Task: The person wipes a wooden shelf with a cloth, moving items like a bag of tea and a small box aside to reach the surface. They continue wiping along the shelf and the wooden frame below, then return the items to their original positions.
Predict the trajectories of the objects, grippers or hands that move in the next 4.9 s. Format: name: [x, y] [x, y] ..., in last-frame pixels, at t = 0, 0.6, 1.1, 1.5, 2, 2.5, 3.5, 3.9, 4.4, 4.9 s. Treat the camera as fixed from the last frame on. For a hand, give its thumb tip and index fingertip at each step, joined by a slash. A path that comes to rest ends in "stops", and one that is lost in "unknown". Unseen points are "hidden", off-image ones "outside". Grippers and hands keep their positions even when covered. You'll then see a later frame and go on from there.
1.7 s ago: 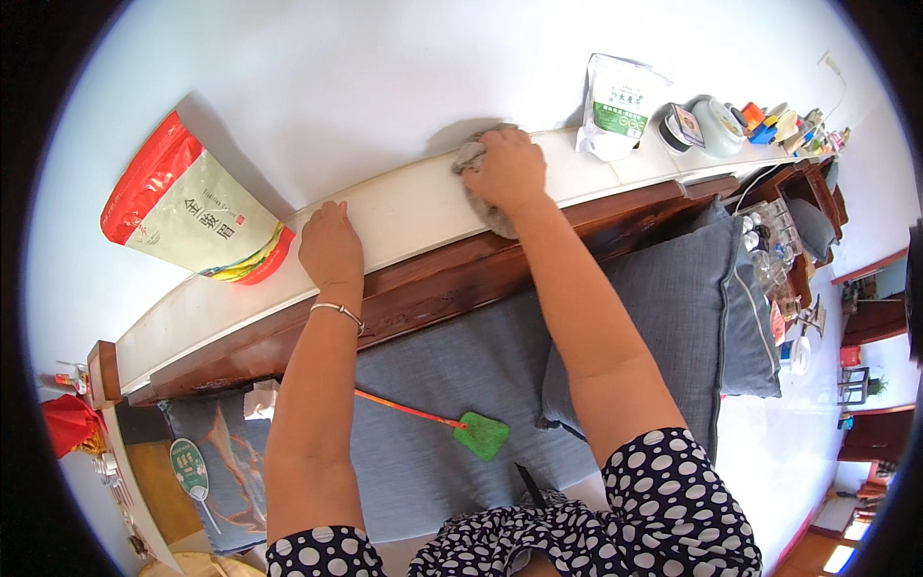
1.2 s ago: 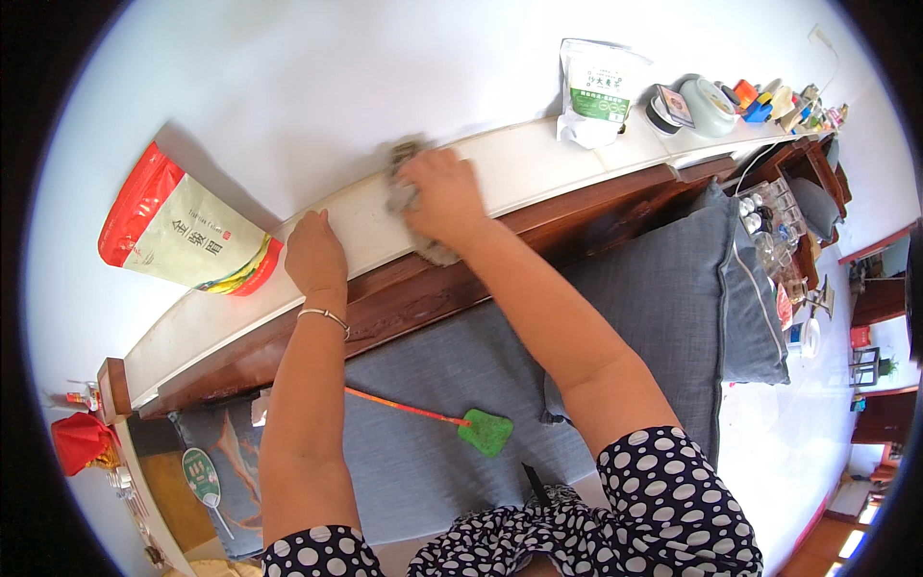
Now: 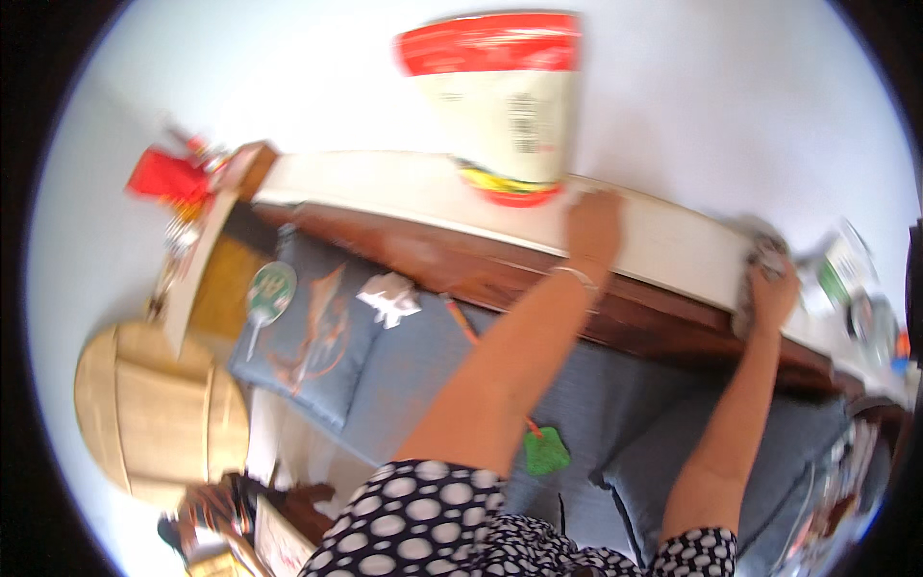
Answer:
grey cleaning cloth: [759, 277] [698, 249] [713, 257] [681, 247] [731, 262] [689, 244] [711, 249] [735, 261] [699, 248] [716, 258]
right hand: [752, 265]/[773, 250] [706, 245]/[717, 222] [714, 238]/[730, 219] [683, 238]/[692, 214] [733, 248]/[745, 229] [691, 234]/[701, 210] [715, 246]/[726, 225] [738, 252]/[751, 235] [698, 242]/[711, 220] [706, 249]/[725, 232]

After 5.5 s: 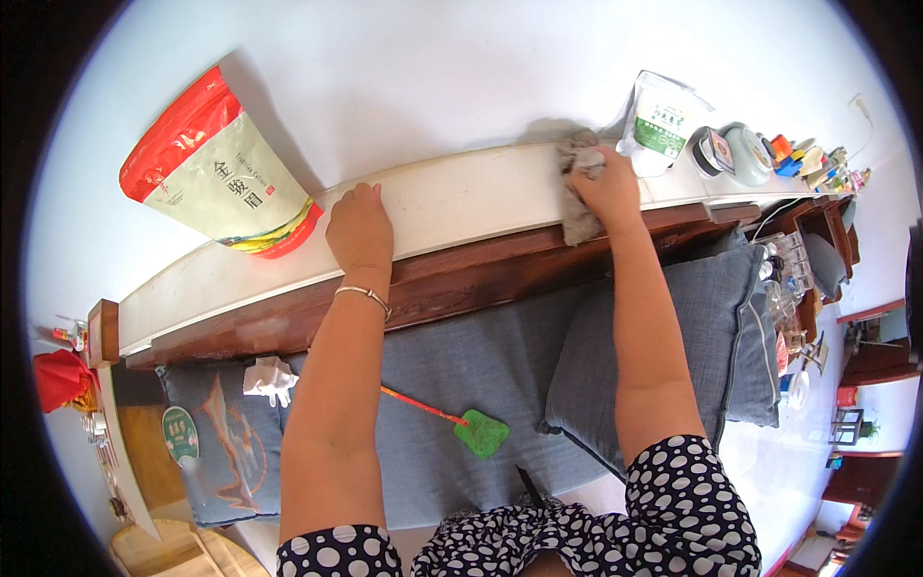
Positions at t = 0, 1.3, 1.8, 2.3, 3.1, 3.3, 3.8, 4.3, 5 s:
grey cleaning cloth: [581, 185] [524, 195] [463, 203] [468, 200] [409, 213] [352, 224] [681, 228] [662, 241] [560, 263]
left hand: [378, 190]/[367, 205] [374, 189]/[364, 206] [370, 186]/[363, 204] [200, 284]/[183, 293] [206, 268]/[194, 272] [205, 269]/[193, 272] [203, 269]/[193, 269] [201, 273]/[190, 272] [212, 266]/[201, 267]
right hand: [569, 174]/[583, 152] [517, 215]/[531, 183] [454, 206]/[465, 175] [462, 200]/[471, 169] [404, 228]/[410, 195] [351, 234]/[353, 198] [712, 210]/[713, 206] [667, 228]/[682, 214] [555, 262]/[567, 237]

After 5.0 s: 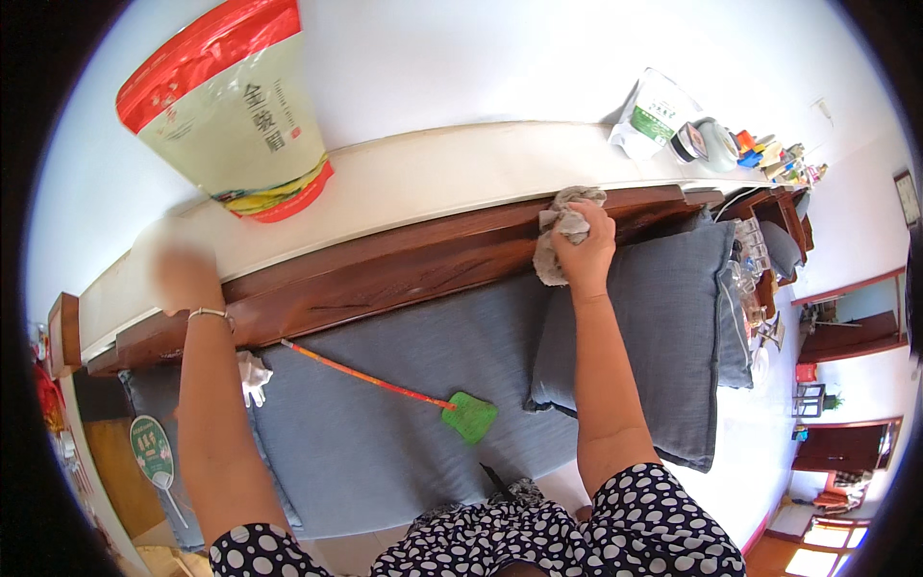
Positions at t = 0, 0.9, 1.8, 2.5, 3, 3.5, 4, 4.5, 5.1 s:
grey cleaning cloth: [562, 231] [482, 194] [533, 174] [527, 153] [496, 166] [456, 171] [353, 212] [603, 164] [342, 222]
right hand: [556, 231]/[571, 206] [511, 124]/[486, 140] [524, 160]/[542, 131] [572, 108]/[585, 99] [507, 196]/[495, 151] [462, 180]/[464, 151] [372, 233]/[360, 204] [604, 172]/[616, 155] [353, 246]/[347, 215]

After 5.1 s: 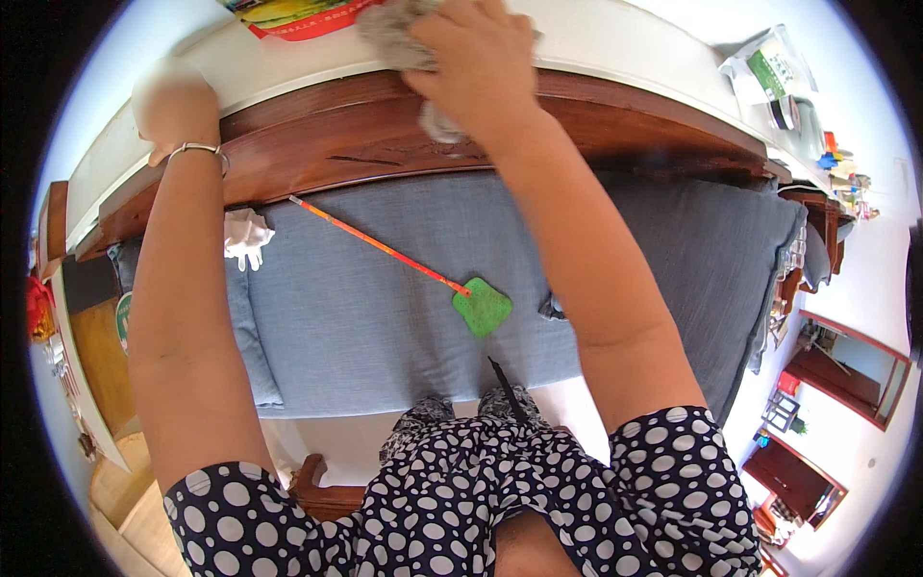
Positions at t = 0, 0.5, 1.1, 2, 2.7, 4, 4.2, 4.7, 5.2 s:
grey cleaning cloth: [411, 46] [658, 82] [432, 50] [683, 91] [654, 78] [653, 54] [689, 66] [557, 22] [591, 15]
left hand: [193, 84]/[171, 90] [206, 75]/[193, 84] [199, 79]/[181, 94] [193, 87]/[184, 94] [189, 86]/[180, 89] [187, 88]/[181, 89] [189, 87]/[182, 87] [205, 91]/[187, 97] [205, 92]/[187, 99]
right hand: [418, 77]/[421, 38] [666, 90]/[680, 70] [439, 87]/[443, 50] [673, 98]/[691, 87] [660, 92]/[676, 75] [655, 52]/[660, 38] [687, 60]/[691, 55] [563, 26]/[562, 6] [601, 32]/[601, 17]

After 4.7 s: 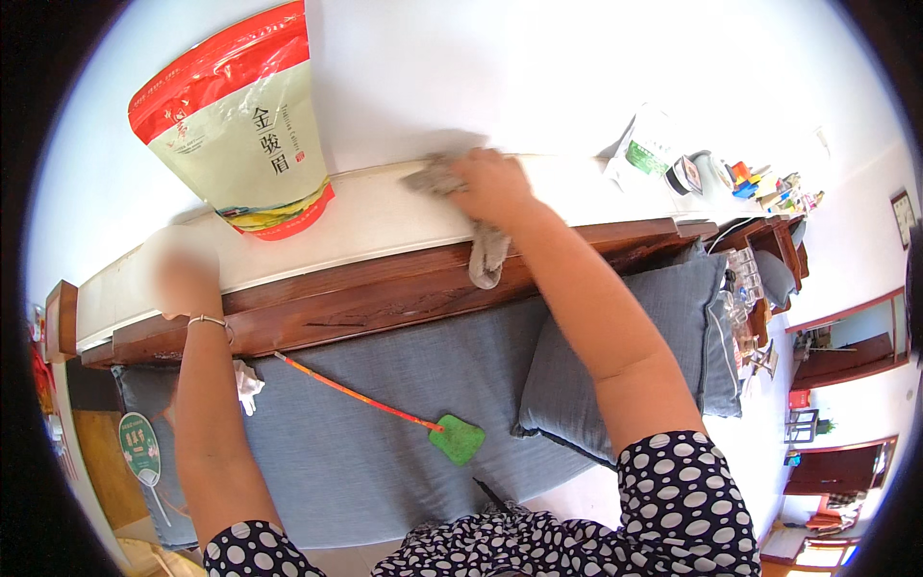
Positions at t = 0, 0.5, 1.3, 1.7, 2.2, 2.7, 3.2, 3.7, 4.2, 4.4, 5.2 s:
grey cleaning cloth: [454, 190] [482, 171] [562, 183] [464, 170] [472, 170] [568, 187] [417, 192] [588, 196] [481, 175] [408, 196] [571, 197]
right hand: [459, 193]/[456, 173] [492, 185]/[491, 170] [555, 170]/[560, 160] [472, 183]/[471, 168] [480, 183]/[481, 167] [562, 172]/[569, 164] [441, 212]/[438, 189] [595, 183]/[608, 175] [478, 178]/[487, 169] [416, 209]/[422, 189] [563, 172]/[568, 166]

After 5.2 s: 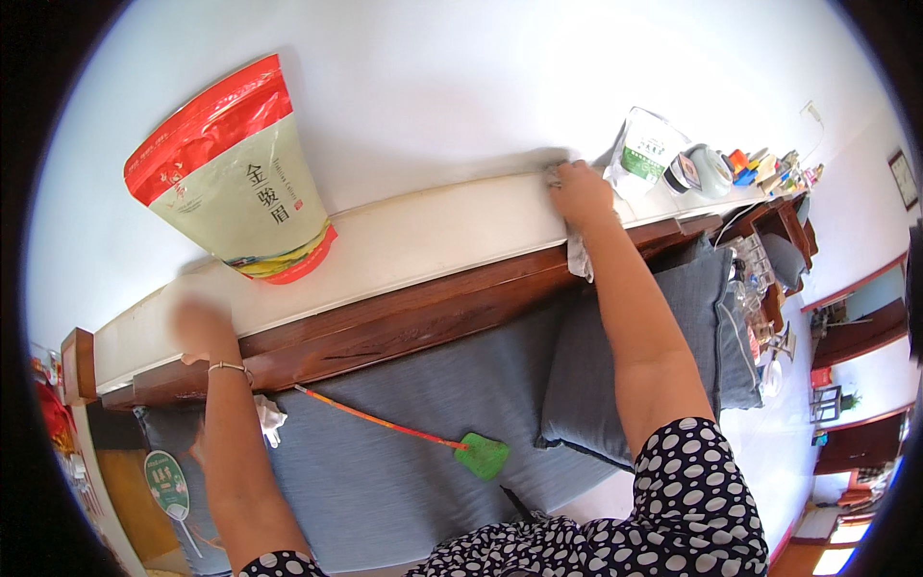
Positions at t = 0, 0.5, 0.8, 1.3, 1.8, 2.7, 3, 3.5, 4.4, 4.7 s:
grey cleaning cloth: [568, 209] [385, 222] [507, 215] [548, 216] [381, 260] [519, 226] [354, 262] [590, 216] [576, 213] [581, 214]
left hand: [207, 302]/[190, 305] [207, 297]/[197, 308] [208, 299]/[192, 307] [196, 310]/[177, 311] [207, 298]/[192, 303] [212, 297]/[195, 305] [207, 300]/[191, 303] [201, 306]/[183, 305] [197, 299]/[191, 297] [183, 336]/[167, 329]
right hand: [557, 185]/[562, 177] [390, 243]/[390, 220] [516, 180]/[525, 160] [536, 190]/[538, 172] [398, 282]/[395, 261] [519, 229]/[527, 214] [364, 281]/[372, 260] [589, 190]/[601, 177] [571, 202]/[582, 188] [560, 191]/[571, 177]

